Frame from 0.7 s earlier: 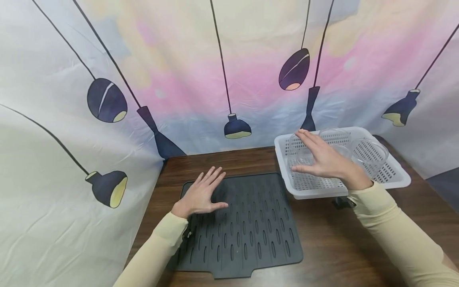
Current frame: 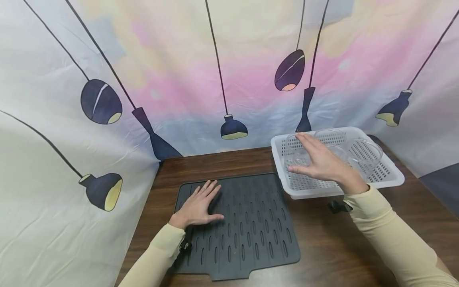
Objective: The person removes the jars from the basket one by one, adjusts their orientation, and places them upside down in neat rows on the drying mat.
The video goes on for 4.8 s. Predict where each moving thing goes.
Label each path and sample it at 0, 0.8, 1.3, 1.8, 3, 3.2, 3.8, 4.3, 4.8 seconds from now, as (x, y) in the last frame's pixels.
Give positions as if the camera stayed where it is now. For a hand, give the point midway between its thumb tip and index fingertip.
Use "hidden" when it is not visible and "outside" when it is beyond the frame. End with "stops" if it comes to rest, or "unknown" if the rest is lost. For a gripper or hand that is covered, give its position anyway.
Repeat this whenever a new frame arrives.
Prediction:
right hand: (288, 151) (290, 155) (287, 157) (289, 158) (289, 174) (289, 174) (287, 169) (285, 164) (284, 163)

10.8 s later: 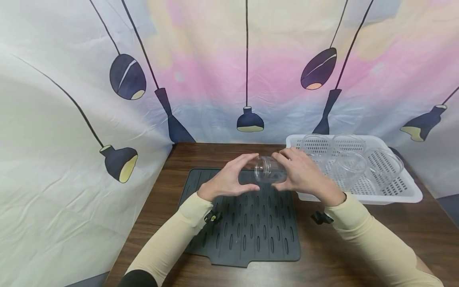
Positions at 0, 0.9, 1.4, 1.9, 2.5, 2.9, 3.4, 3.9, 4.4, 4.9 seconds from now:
clear plastic jar: (279, 170) (274, 172) (273, 169) (272, 166) (270, 162) stops
left hand: (254, 171) (255, 173) (251, 170) (247, 167) (243, 164) stops
right hand: (266, 173) (262, 175) (264, 168) (283, 150) (296, 142) (298, 142) (298, 144) (295, 146) stops

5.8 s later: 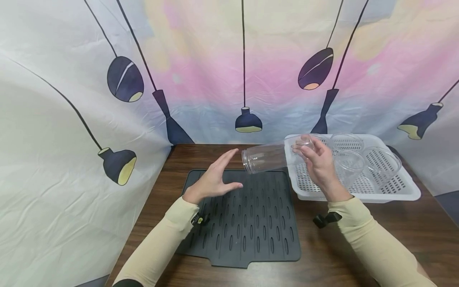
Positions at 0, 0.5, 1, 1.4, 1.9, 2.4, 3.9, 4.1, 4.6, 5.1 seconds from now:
left hand: (234, 167) (226, 181) (222, 192) unknown
right hand: (296, 142) (295, 140) (290, 138) (284, 140) (275, 144) (272, 147) (263, 151) stops

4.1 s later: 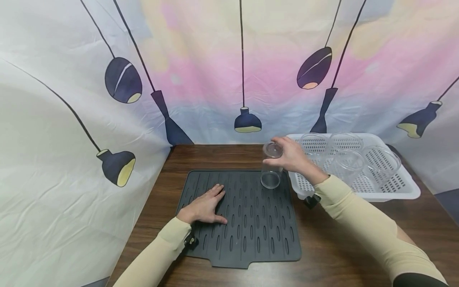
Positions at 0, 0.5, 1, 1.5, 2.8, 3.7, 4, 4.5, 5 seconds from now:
right hand: (262, 151) (262, 149) (263, 148) (271, 145) (316, 140) (340, 142) (343, 144) (346, 146) (344, 150)

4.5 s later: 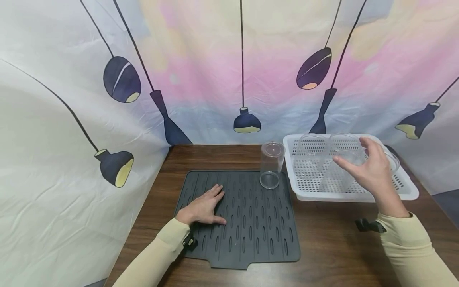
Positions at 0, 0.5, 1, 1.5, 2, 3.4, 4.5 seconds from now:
clear plastic jar: (343, 167) (343, 167) (343, 167) (343, 167) (345, 169) (335, 159) (310, 154)
right hand: (345, 147) (344, 150) (344, 155) (344, 160) (339, 165) (327, 153) (297, 149)

